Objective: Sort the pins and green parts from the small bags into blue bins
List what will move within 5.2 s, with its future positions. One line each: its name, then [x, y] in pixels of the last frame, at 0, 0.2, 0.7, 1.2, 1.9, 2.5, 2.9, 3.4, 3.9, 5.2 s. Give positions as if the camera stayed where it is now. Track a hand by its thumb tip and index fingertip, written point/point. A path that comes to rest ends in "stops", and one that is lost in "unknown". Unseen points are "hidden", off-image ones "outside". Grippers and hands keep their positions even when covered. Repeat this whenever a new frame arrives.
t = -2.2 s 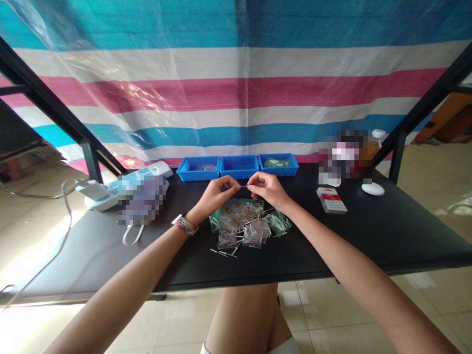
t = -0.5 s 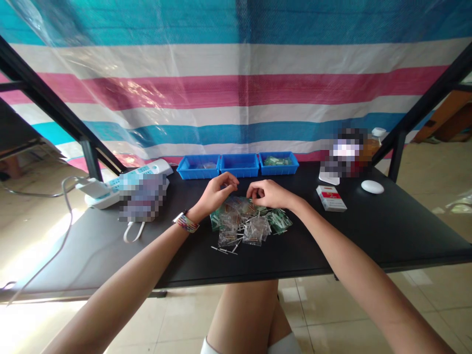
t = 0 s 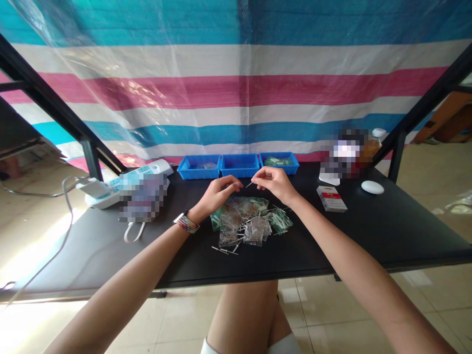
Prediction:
thin metal pin: [249, 185] [245, 182] [244, 183] [243, 183] [246, 178] [245, 181] [245, 184] [244, 187] [245, 184] [237, 163]
left hand: [240, 184]/[241, 189] [243, 183]/[242, 192] [242, 184]/[239, 187] [241, 182]/[236, 191] [242, 188]/[239, 191] [244, 199]/[246, 204] [244, 200]/[246, 206] [243, 188]/[241, 197] [243, 186]/[239, 189] [224, 186]/[229, 188]
right hand: [250, 180]/[255, 181] [247, 180]/[251, 181] [246, 184]/[249, 184] [246, 186]/[251, 185] [251, 179]/[256, 179] [257, 203]/[252, 203] [256, 200]/[251, 198] [247, 186]/[249, 185] [248, 183]/[251, 183] [254, 177]/[251, 178]

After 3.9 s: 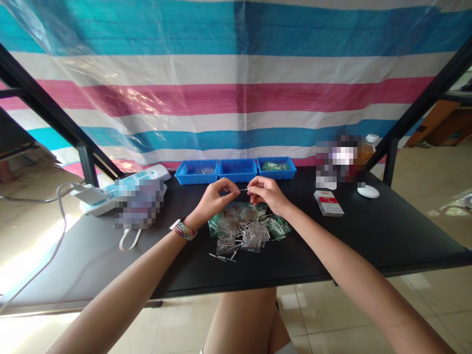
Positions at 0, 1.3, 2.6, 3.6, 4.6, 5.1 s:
thin metal pin: [243, 190] [236, 168] hidden hidden hidden hidden
small bag of green parts: hidden hidden [238, 188] [276, 157] [271, 165] [271, 165]
left hand: [242, 191]/[238, 194] [222, 192]/[227, 193] [234, 181]/[235, 200] [235, 194]/[237, 195] [240, 194]/[237, 194] [237, 182]/[237, 201]
right hand: [247, 189]/[249, 188] [252, 183]/[249, 183] [241, 192]/[239, 193] [279, 159]/[279, 158] [243, 199]/[243, 196] [242, 193]/[241, 196]

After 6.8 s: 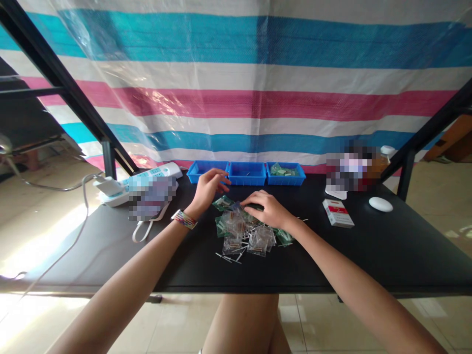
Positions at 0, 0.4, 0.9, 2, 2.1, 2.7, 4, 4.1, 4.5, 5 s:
small clear bag of pins: [237, 207] [243, 207] [247, 201] [215, 173] [217, 170] hidden hidden hidden hidden hidden
small bag of green parts: hidden hidden hidden hidden hidden hidden [270, 213] [270, 213] [269, 207] [268, 203]
left hand: [225, 177]/[230, 177] [242, 207]/[241, 205] [249, 197]/[242, 196] [216, 168]/[217, 169] [213, 168]/[215, 167] [228, 180]/[230, 177] [239, 190]/[241, 188] [240, 191]/[242, 189] [238, 193]/[242, 191] [240, 195]/[244, 193]
right hand: [246, 209]/[242, 208] [247, 208]/[243, 208] [248, 197]/[251, 198] [261, 209]/[260, 208] [261, 212]/[259, 209] [263, 211]/[262, 204] [269, 211]/[274, 209] [269, 212]/[273, 208] [271, 209]/[279, 208] [271, 206]/[273, 199]

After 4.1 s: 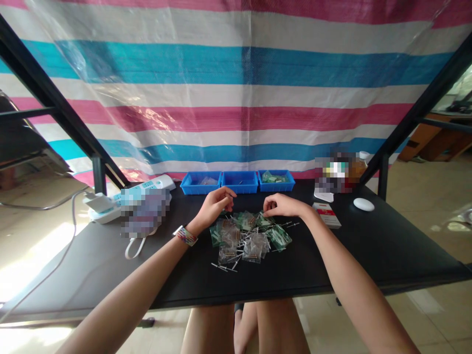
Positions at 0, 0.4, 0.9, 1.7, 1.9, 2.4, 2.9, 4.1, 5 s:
small bag of green parts: [263, 219] [261, 214] [260, 210] [251, 197] [251, 198] [246, 199] [247, 201] [269, 177] [273, 178]
left hand: [232, 200]/[234, 198] [231, 202]/[235, 200] [233, 204]/[237, 202] [246, 207]/[245, 204] [247, 207]/[247, 205] [245, 204]/[240, 208] [245, 201]/[243, 209] [222, 198]/[226, 196] [226, 203]/[230, 203]
right hand: [262, 219]/[266, 214] [264, 216]/[272, 214] [263, 213]/[265, 206] [253, 202]/[259, 193] [252, 201]/[260, 194] [249, 203]/[251, 200] [249, 203]/[246, 203] [272, 181]/[272, 176] [263, 188]/[259, 185]

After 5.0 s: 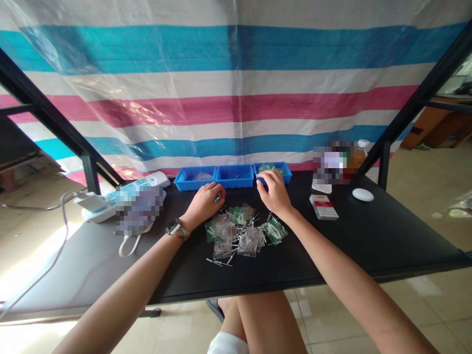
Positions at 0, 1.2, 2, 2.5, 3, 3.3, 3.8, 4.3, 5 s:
thin metal pin: hidden [238, 194] [243, 182] [237, 174] hidden hidden hidden hidden hidden
small bag of green parts: hidden hidden [216, 206] [217, 208] [217, 206] [222, 197] [236, 191] [233, 190] [231, 193]
left hand: [222, 198]/[225, 198] [236, 193]/[232, 201] [219, 192]/[222, 193] [214, 205]/[216, 202] [214, 203]/[214, 201] [223, 194]/[219, 192] [234, 202]/[230, 199] [235, 199]/[224, 206] [230, 194]/[228, 198]
right hand: [258, 181]/[254, 179] [240, 197]/[244, 196] [248, 184]/[252, 186] [247, 174]/[244, 175] [241, 194]/[238, 195] [231, 196]/[233, 190] [231, 194]/[236, 192] [229, 197]/[234, 195] [240, 195]/[228, 192]

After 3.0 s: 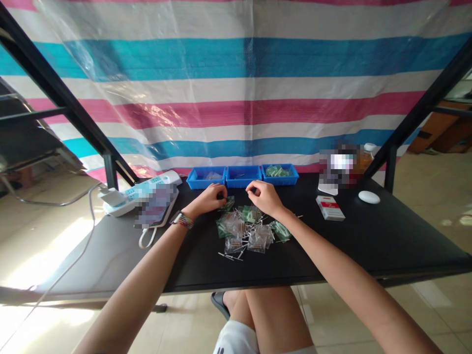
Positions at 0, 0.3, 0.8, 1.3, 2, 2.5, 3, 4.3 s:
small bag of green parts: [228, 204] [233, 195] [247, 189] [244, 188] [242, 191] [244, 192] [277, 168] [271, 174]
left hand: [224, 201]/[225, 199] [234, 192]/[230, 190] [245, 199]/[241, 197] [246, 196]/[235, 204] [241, 192]/[239, 196] [245, 193]/[240, 203] [242, 199]/[243, 201] [251, 203]/[249, 204]
right hand: [251, 193]/[248, 194] [241, 195]/[243, 188] [243, 192]/[246, 190] [240, 194]/[245, 193] [250, 194]/[239, 190] [245, 193]/[247, 190] [280, 166]/[288, 165] [269, 177]/[267, 173]

